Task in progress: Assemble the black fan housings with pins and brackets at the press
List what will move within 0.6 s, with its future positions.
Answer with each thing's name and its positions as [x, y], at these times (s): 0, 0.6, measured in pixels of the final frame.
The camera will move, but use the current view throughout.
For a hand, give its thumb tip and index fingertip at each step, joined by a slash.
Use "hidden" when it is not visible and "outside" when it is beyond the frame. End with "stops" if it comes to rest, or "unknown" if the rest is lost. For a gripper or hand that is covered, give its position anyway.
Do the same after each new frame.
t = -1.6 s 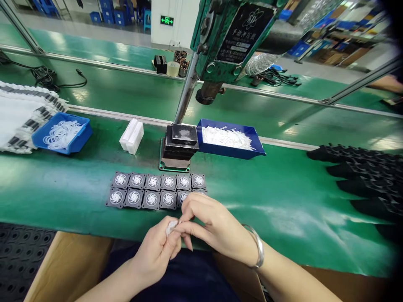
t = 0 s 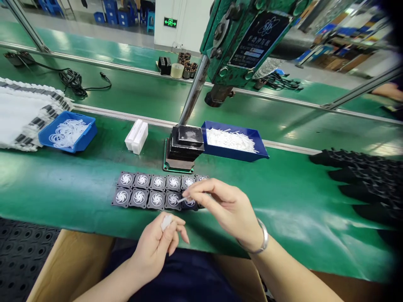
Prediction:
white plastic pin: [182, 200] [173, 196]
right hand: [190, 197]/[186, 200] [178, 196]/[176, 196]

